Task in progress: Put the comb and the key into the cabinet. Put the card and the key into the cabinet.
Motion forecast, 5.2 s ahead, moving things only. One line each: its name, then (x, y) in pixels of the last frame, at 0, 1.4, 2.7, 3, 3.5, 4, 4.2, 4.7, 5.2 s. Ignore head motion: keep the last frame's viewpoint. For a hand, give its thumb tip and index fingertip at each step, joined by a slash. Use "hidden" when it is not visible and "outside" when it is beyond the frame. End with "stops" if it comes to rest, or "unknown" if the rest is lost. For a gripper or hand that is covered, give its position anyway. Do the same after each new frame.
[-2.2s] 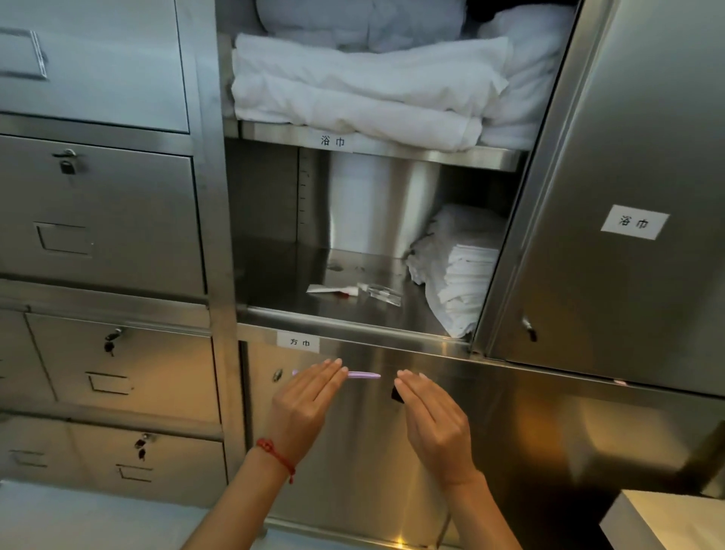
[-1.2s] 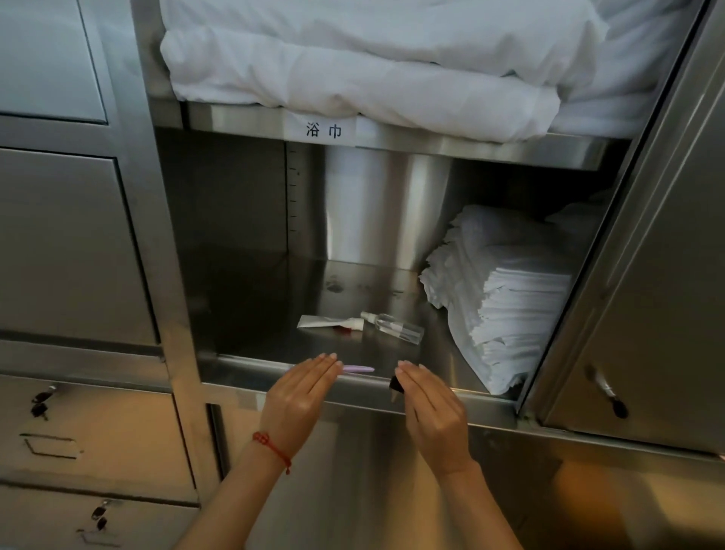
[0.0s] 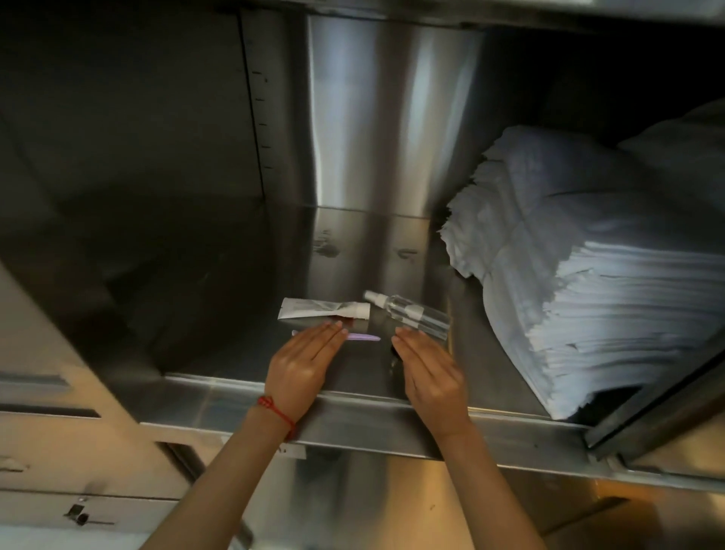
purple hair clip comb: (346, 336) (347, 321) (351, 340) (351, 340) (351, 340) (351, 340) (351, 340) (351, 340) hidden
left hand: (329, 348)/(340, 330) (331, 363)/(347, 339) (351, 357)/(357, 335) (382, 356)/(384, 337) (453, 354)/(452, 337) (486, 373)/(497, 352) (523, 401)/(538, 382) outside outside
right hand: (411, 348)/(399, 333) (404, 369)/(392, 342) (405, 349)/(405, 329) (431, 358)/(433, 335) (487, 369)/(489, 348) (518, 394)/(531, 375) (559, 432)/(579, 413) outside unknown

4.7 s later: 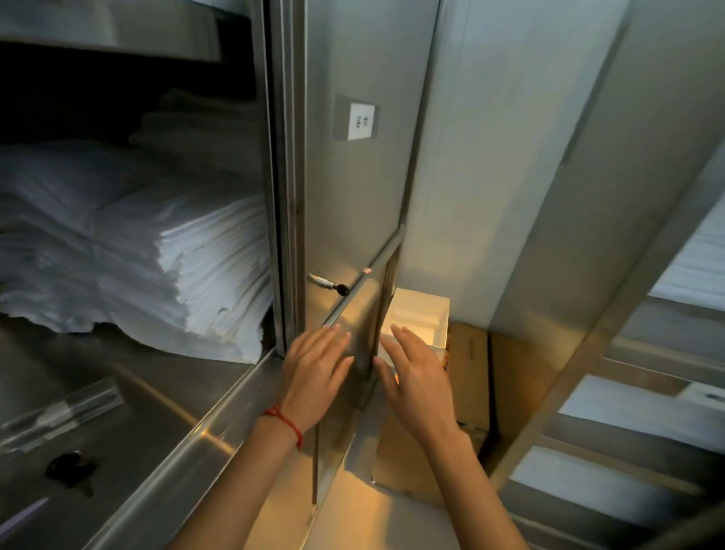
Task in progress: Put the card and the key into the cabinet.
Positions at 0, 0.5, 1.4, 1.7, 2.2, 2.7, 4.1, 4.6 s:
left hand: (344, 367)/(346, 339) (485, 350)/(484, 323) (697, 485)/(724, 455) outside outside unknown
right hand: (378, 362)/(384, 338) (506, 368)/(523, 345) outside outside outside unknown

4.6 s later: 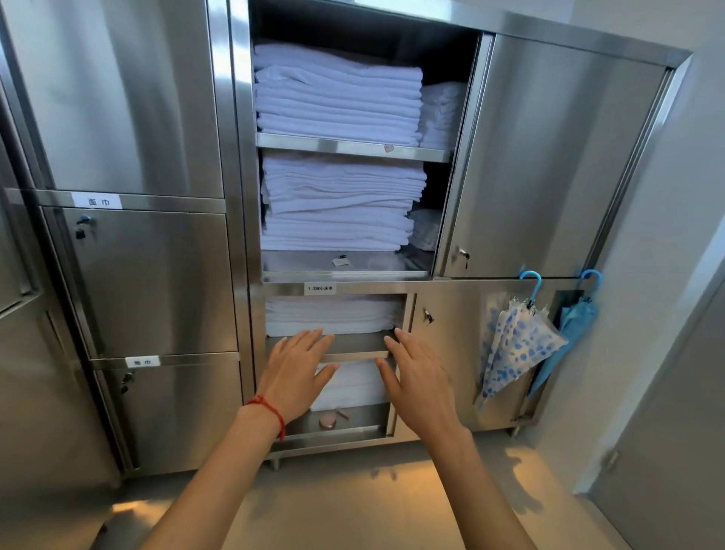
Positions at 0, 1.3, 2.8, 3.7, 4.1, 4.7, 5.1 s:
left hand: (338, 358)/(333, 323) (370, 265)/(365, 252) (348, 269)/(344, 258) (345, 271)/(341, 260) (345, 271)/(341, 259) (344, 273)/(340, 263) (342, 278)/(339, 267)
right hand: (379, 358)/(385, 333) (389, 260)/(389, 251) (355, 257)/(355, 251) (344, 260)/(342, 255) (346, 259)/(340, 253) (350, 261)/(347, 257) (352, 268)/(351, 261)

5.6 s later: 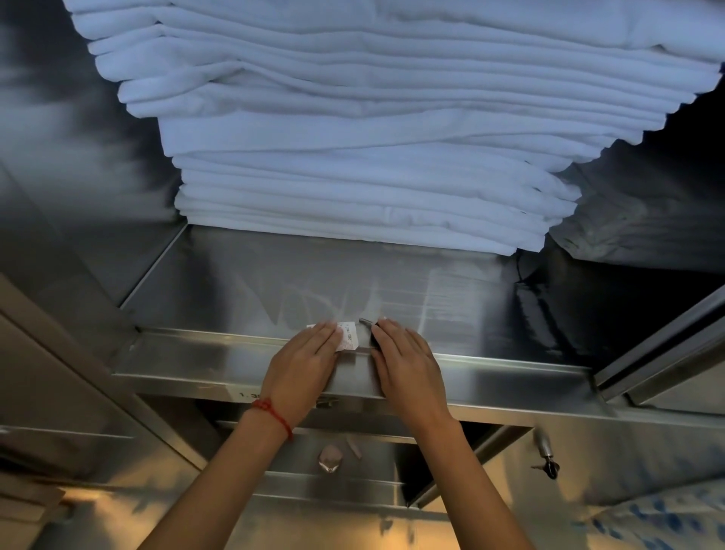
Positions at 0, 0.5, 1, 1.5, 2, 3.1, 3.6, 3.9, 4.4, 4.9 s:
small white card packet: (341, 336) (338, 342) (339, 340) (330, 336) (304, 329) (122, 391) outside outside hidden hidden
black-headed keys on a ring: (372, 331) (369, 330) (361, 332) (353, 335) (335, 324) (159, 375) outside outside hidden hidden
left hand: (325, 380)/(333, 340) (321, 389)/(330, 347) (324, 388)/(330, 346) (322, 381)/(322, 340) (301, 374)/(296, 334) (118, 437)/(108, 397) outside outside unknown
right hand: (378, 362)/(378, 331) (376, 376)/(372, 334) (372, 377)/(365, 337) (359, 357)/(358, 329) (343, 344)/(337, 314) (175, 380)/(157, 362) outside outside unknown

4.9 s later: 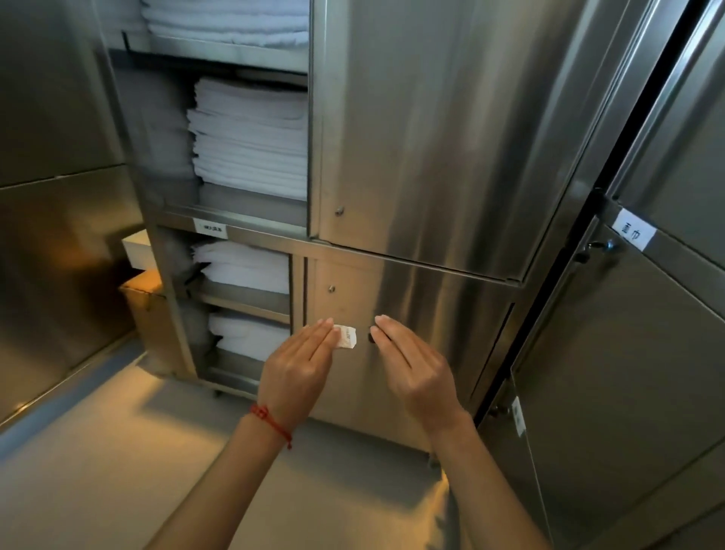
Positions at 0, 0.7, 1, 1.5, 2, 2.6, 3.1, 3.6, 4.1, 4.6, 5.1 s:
small white card packet: (342, 337) (174, 320) (105, 310) outside outside outside outside outside outside outside outside
black-headed keys on a ring: (370, 337) (201, 314) (128, 303) (7, 299) outside outside outside outside outside outside outside
left hand: (332, 353)/(335, 333) (166, 356)/(160, 320) (100, 345)/(90, 310) outside outside outside outside outside outside outside outside
right hand: (378, 342)/(374, 322) (206, 321)/(199, 302) (129, 312)/(128, 291) (24, 310)/outside outside outside outside outside outside outside outside

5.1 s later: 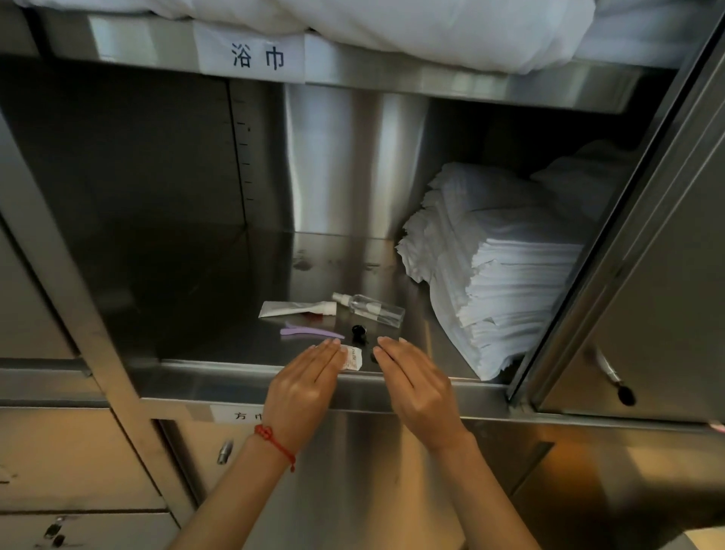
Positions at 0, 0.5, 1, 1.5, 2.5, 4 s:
left hand: (333, 394)/(342, 359) (329, 389)/(333, 352) (328, 389)/(334, 355) (326, 389)/(338, 355) (328, 390)/(340, 355) (362, 366)/(363, 338)
right hand: (385, 362)/(376, 348) (371, 356)/(366, 339) (378, 356)/(369, 344) (382, 355)/(370, 341) (376, 370)/(372, 346) (390, 357)/(395, 334)

